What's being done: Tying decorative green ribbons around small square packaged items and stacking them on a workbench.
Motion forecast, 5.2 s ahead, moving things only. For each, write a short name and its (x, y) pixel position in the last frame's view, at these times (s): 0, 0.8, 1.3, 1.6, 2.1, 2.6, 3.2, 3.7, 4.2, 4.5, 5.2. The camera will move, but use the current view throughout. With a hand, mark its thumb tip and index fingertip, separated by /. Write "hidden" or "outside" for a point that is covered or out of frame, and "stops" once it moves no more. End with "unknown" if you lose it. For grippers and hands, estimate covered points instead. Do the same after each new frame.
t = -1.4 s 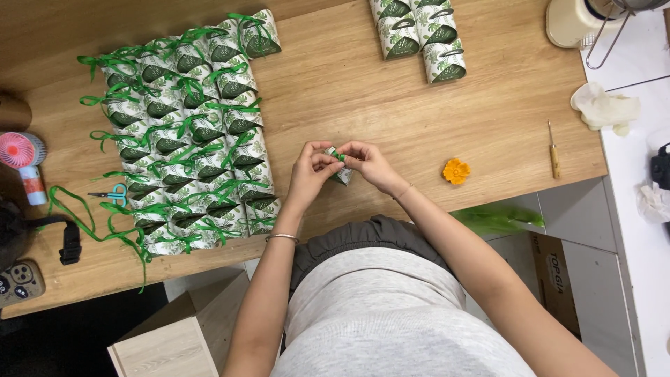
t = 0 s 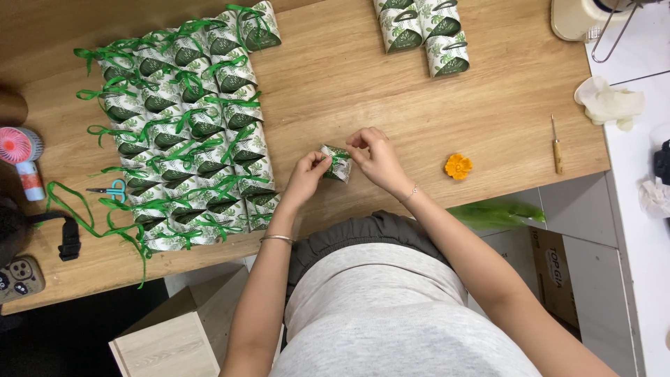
leaf-patterned small gift box: (336, 163) (334, 163) (333, 165) (328, 167) (278, 79) (290, 70) stops
green ribbon: (337, 156) (337, 162) (331, 165) (325, 169) (273, 76) (287, 63) stops
green ribbon: hidden hidden hidden hidden hidden hidden hidden hidden outside hidden (403, 217)
left hand: (329, 159)/(329, 162) (315, 159)/(316, 159) (311, 168)/(308, 162) (306, 205)/(304, 200) (292, 271)/(291, 266) (238, 248)/(237, 238) outside outside outside outside (261, 295)/(257, 207)
right hand: (347, 151)/(348, 143) (353, 162)/(359, 162) (355, 161)/(359, 153) (335, 169)/(333, 157) (288, 76)/(284, 70) (313, 138)/(313, 128) outside outside outside unknown

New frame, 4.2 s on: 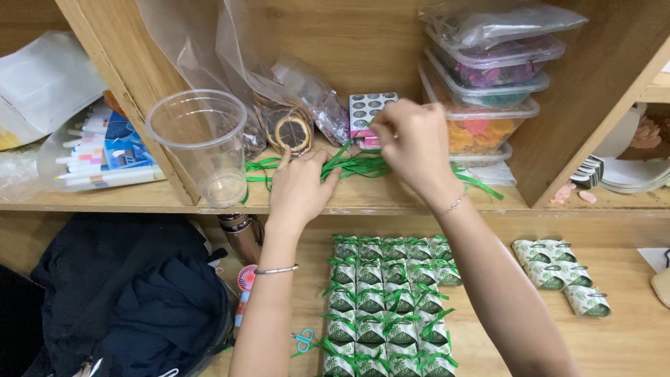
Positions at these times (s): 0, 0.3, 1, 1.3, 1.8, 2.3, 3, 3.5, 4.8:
leaf-patterned small gift box: (588, 302) (588, 302) (588, 302) (588, 302) (588, 302) (588, 302) (588, 302) (588, 302) (503, 353)
green ribbon: (351, 150) (520, 166) outside outside outside (604, 341) (612, 376) outside (497, 340)
left hand: (340, 171)/(329, 164) (341, 164)/(329, 152) outside/(571, 341) outside (594, 334)/(596, 354) (546, 313)/(547, 330) outside outside (506, 367)/(498, 357)
right hand: (378, 128)/(384, 128) (564, 152)/(565, 156) outside outside outside outside (601, 339)/(583, 330) (662, 349)/(651, 343) (513, 366)/(511, 363)

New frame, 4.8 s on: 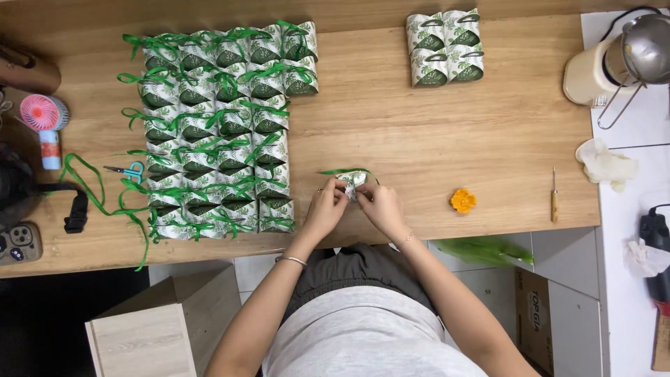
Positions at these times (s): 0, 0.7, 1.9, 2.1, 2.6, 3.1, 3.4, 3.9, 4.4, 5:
leaf-patterned small gift box: (351, 183) (349, 192) (332, 193) (333, 196) (331, 196) (334, 196) (333, 197) (334, 195) (336, 194) (338, 192)
green ribbon: (348, 171) (343, 171) (337, 188) (352, 184) (358, 175) (347, 177) (346, 181) (339, 188) (343, 177) (339, 192)
left hand: (348, 196)/(345, 187) (346, 194)/(346, 192) (325, 168)/(321, 153) (334, 176)/(336, 169) (340, 180)/(341, 174) (342, 185)/(342, 165) (342, 180)/(345, 180) (337, 181)/(335, 177) (335, 176)/(340, 182) (267, 171)/(263, 177)
right hand: (358, 194)/(359, 190) (353, 196)/(354, 203) (381, 183)/(371, 191) (387, 175)/(365, 180) (380, 182)/(366, 168) (356, 186)/(358, 181) (346, 190)/(350, 176) (345, 185)/(344, 179) (348, 188)/(350, 192) (413, 208)/(419, 215)

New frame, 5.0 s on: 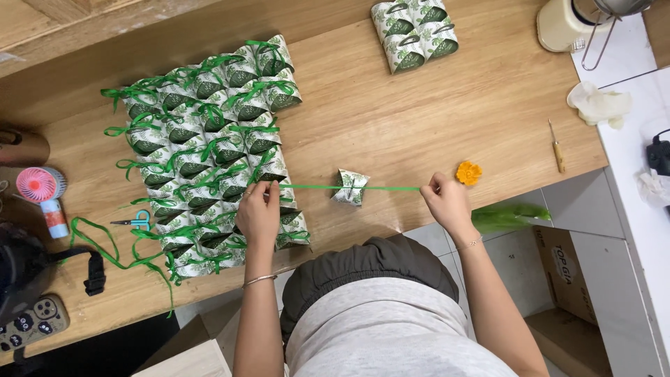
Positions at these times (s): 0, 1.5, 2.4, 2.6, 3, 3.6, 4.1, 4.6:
leaf-patterned small gift box: (351, 187) (348, 178) (343, 176) (341, 175) (338, 174) (342, 179) (350, 188) (343, 183)
green ribbon: (351, 187) (332, 165) (340, 166) (340, 166) (342, 169) (344, 176) (349, 175) (348, 169)
left hand: (276, 182)/(272, 189) (346, 181)/(336, 165) (340, 174)/(336, 171) (340, 176)/(338, 173) (330, 178)/(327, 175) (331, 187)/(323, 187) (335, 175)/(342, 173) (342, 173)/(342, 167)
right hand: (425, 187)/(433, 193) (358, 183)/(339, 168) (346, 183)/(345, 168) (345, 180)/(351, 165) (364, 179)/(360, 169) (360, 169)/(360, 175) (367, 169)/(361, 171) (357, 166)/(350, 165)

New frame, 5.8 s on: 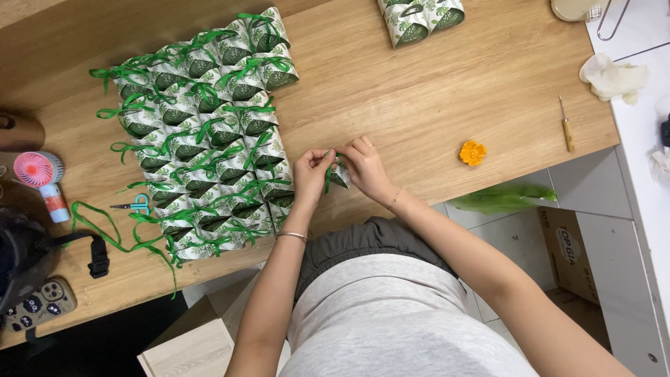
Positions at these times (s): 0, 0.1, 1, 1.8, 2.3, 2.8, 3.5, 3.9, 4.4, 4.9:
leaf-patterned small gift box: (338, 172) (338, 171) (338, 169) (338, 161) (326, 168) (279, 108) (289, 107) stops
green ribbon: (333, 168) (331, 169) (332, 167) (336, 161) (319, 169) (272, 104) (283, 100) stops
leaf-patterned small gift box: (407, 25) (407, 25) (407, 25) (407, 25) (407, 25) (407, 25) (400, 34) (347, 143) (333, 192) (339, 179)
left hand: (331, 152)/(331, 154) (332, 152)/(332, 153) (332, 156)/(336, 164) (314, 155)/(313, 159) (316, 200)/(308, 191) (319, 247)/(315, 241) (338, 232)/(337, 226) (348, 225)/(348, 221) (288, 222)/(289, 213) outside
right hand: (341, 160)/(338, 151) (343, 157)/(340, 151) (339, 161)/(344, 162) (363, 159)/(368, 162) (334, 170)/(334, 161) (283, 111)/(281, 105) (406, 37)/(404, 33) (356, 144)/(356, 141) (340, 187)/(336, 175) (45, 90)/outside

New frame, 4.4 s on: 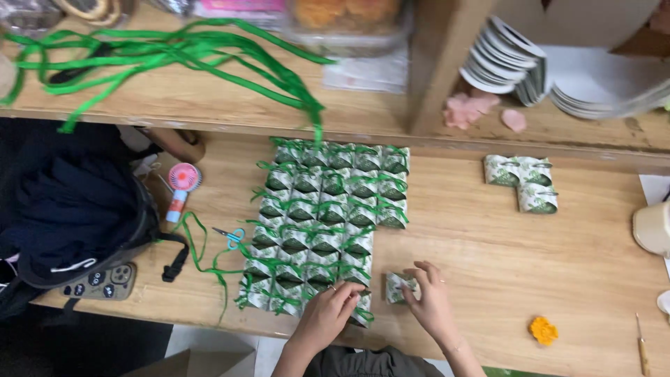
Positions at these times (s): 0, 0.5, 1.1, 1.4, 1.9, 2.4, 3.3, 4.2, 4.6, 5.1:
leaf-patterned small gift box: (401, 288) (409, 279) (409, 279) (409, 279) (409, 279) (409, 279) (407, 261) (408, 267) (411, 256) (413, 260)
green ribbon: hidden hidden (290, 54) (357, 94) (606, 253) outside (398, 244) (404, 261) (410, 256) (426, 250)
left hand: (357, 297)/(359, 289) (196, 121)/(188, 96) (271, 93)/(285, 68) (274, 82)/(291, 64) unknown
right hand: (404, 285)/(406, 273) (339, 161)/(342, 150) (307, 87)/(314, 87) (475, 124)/(481, 127) outside outside (409, 267)/(409, 266) (431, 290)/(433, 289) (453, 286)/(458, 293) (453, 261)/(441, 255)

